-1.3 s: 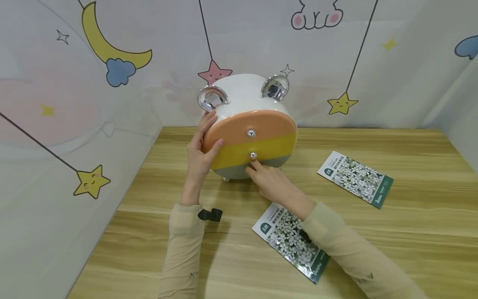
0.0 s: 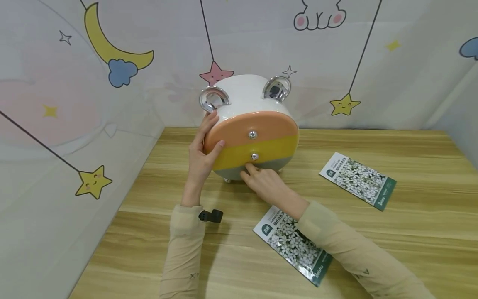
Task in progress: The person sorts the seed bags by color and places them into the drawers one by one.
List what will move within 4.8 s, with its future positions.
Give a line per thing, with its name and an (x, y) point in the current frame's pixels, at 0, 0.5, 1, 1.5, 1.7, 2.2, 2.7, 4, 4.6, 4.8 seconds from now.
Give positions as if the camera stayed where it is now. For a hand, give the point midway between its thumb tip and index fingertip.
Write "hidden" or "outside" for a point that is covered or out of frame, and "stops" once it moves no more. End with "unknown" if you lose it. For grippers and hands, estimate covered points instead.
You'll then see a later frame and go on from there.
green drawer with silver knob: (251, 171) (252, 172) (254, 172) (255, 173) (255, 174) (256, 175) (257, 177) (258, 181) stops
right hand: (244, 174) (245, 176) (247, 179) (248, 183) (249, 185) (250, 187) (251, 191) (255, 202) (255, 207) (254, 209)

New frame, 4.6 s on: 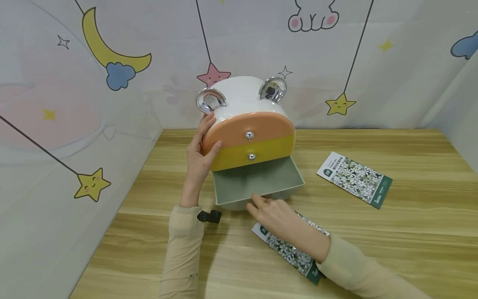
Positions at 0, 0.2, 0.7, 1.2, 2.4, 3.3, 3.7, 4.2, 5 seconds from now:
right hand: (253, 206) (252, 208) (255, 214) (258, 217) (278, 243) (289, 249) (290, 248) (289, 251) (294, 252)

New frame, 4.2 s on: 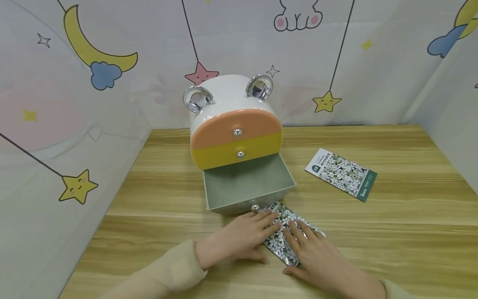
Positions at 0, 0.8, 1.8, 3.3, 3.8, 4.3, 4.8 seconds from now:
seed packet with white flowers: (285, 235) (288, 236) (295, 237) (295, 225) (281, 210) (268, 200) (258, 193)
left hand: (269, 240) (273, 235) (281, 242) (259, 225) (250, 211) (237, 207) (233, 201)
right hand: (279, 247) (284, 248) (300, 261) (318, 226) (310, 207) (297, 196) (287, 190)

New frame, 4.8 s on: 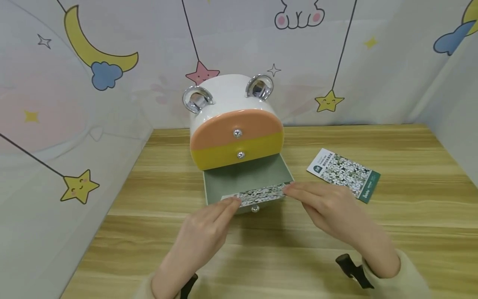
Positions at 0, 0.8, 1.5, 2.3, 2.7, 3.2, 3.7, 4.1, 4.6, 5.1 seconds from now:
seed packet with white flowers: (257, 195) (249, 186) (246, 180) (246, 176) (247, 180) stops
left hand: (232, 203) (225, 197) (230, 194) (230, 189) (230, 189) (238, 194) (254, 205) (266, 209) (277, 211) (296, 210)
right hand: (287, 192) (274, 187) (269, 183) (266, 178) (267, 178) (271, 182) (280, 193) (288, 202) (299, 216) (311, 221)

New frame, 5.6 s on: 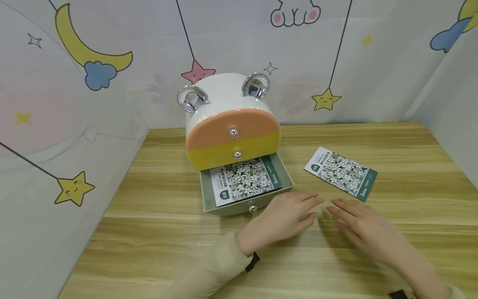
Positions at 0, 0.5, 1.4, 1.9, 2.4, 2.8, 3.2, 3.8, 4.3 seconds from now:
left hand: (314, 205) (325, 195) (331, 180) (332, 173) stops
right hand: (324, 213) (329, 208) (341, 196) (343, 185) (340, 181) (341, 183) (343, 182) (349, 187) (365, 187)

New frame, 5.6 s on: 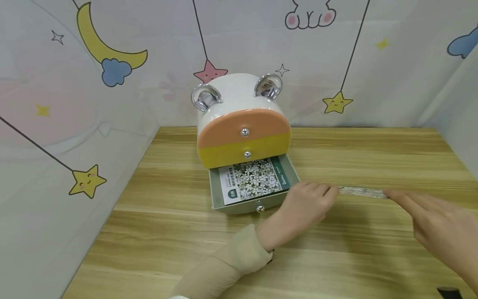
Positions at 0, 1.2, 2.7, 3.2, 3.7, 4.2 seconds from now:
seed packet with white flowers: (358, 192) (302, 197) (258, 183) (254, 178) (253, 175) (254, 179)
left hand: (322, 190) (273, 201) (237, 198) (236, 192) (234, 187) (230, 184)
right hand: (397, 202) (342, 198) (282, 187) (276, 183) stops

